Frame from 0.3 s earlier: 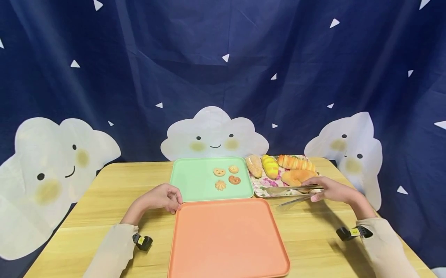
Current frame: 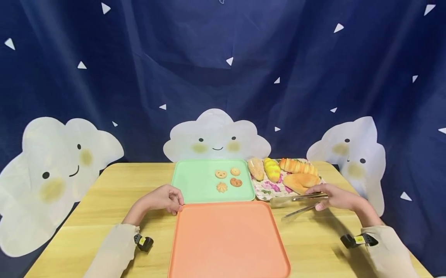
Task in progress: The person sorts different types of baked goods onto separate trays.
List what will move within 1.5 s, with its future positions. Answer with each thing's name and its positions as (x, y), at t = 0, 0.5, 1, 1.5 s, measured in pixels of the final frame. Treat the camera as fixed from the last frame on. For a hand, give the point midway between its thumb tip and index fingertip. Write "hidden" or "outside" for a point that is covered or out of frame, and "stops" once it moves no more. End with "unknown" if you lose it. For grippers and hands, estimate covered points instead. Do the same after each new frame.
right hand: (311, 202) (309, 208) (307, 213) (306, 208)

